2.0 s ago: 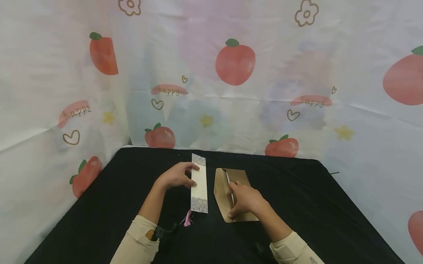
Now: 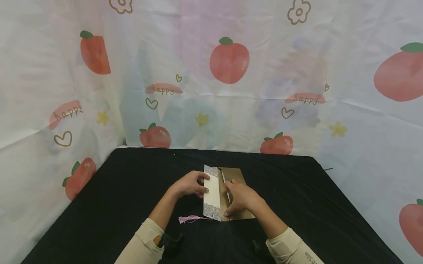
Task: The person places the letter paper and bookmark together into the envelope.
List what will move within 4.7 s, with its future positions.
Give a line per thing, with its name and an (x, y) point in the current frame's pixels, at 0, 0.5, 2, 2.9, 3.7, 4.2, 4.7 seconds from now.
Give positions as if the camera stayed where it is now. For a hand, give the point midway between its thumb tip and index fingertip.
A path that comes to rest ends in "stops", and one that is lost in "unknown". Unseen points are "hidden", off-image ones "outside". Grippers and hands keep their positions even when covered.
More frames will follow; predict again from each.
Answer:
cream bookmark with pink tassel: (212, 193) (214, 191) (219, 192) (220, 192) stops
left hand: (217, 185) (219, 184) (221, 185) (224, 186) (223, 184) (226, 185) (227, 187)
right hand: (232, 203) (232, 203) (231, 197) (231, 196) (232, 195) (232, 194) (234, 193)

